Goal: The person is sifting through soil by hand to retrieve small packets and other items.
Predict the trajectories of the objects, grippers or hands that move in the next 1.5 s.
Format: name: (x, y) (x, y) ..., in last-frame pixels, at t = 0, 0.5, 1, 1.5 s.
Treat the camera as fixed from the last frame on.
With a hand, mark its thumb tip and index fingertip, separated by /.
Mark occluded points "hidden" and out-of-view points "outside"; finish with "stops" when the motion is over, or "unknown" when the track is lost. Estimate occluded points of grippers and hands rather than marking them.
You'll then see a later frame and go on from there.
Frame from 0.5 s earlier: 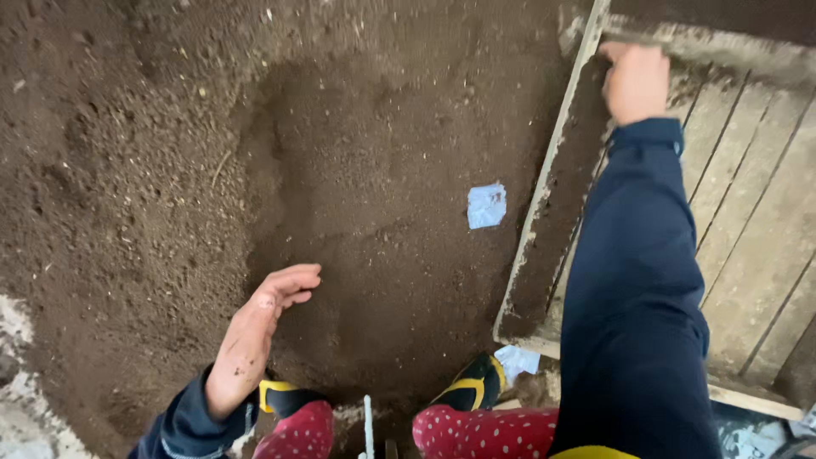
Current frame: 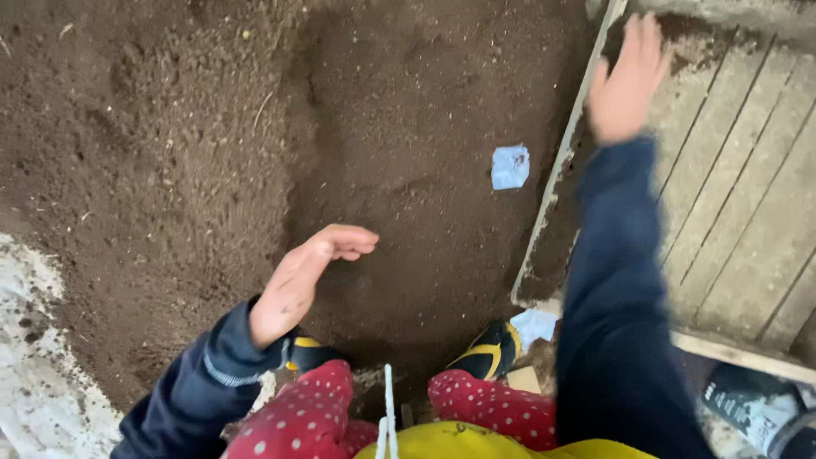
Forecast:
small clear plastic bag: hidden (424, 265) (381, 225) (376, 293)
left hand: (322, 245)/(367, 244) (418, 289)/(403, 239) (361, 218)/(361, 220) (356, 280)/(358, 276)
right hand: (604, 68)/(628, 37) (436, 262)/(444, 265) (461, 200)/(477, 192) (409, 277)/(413, 265)

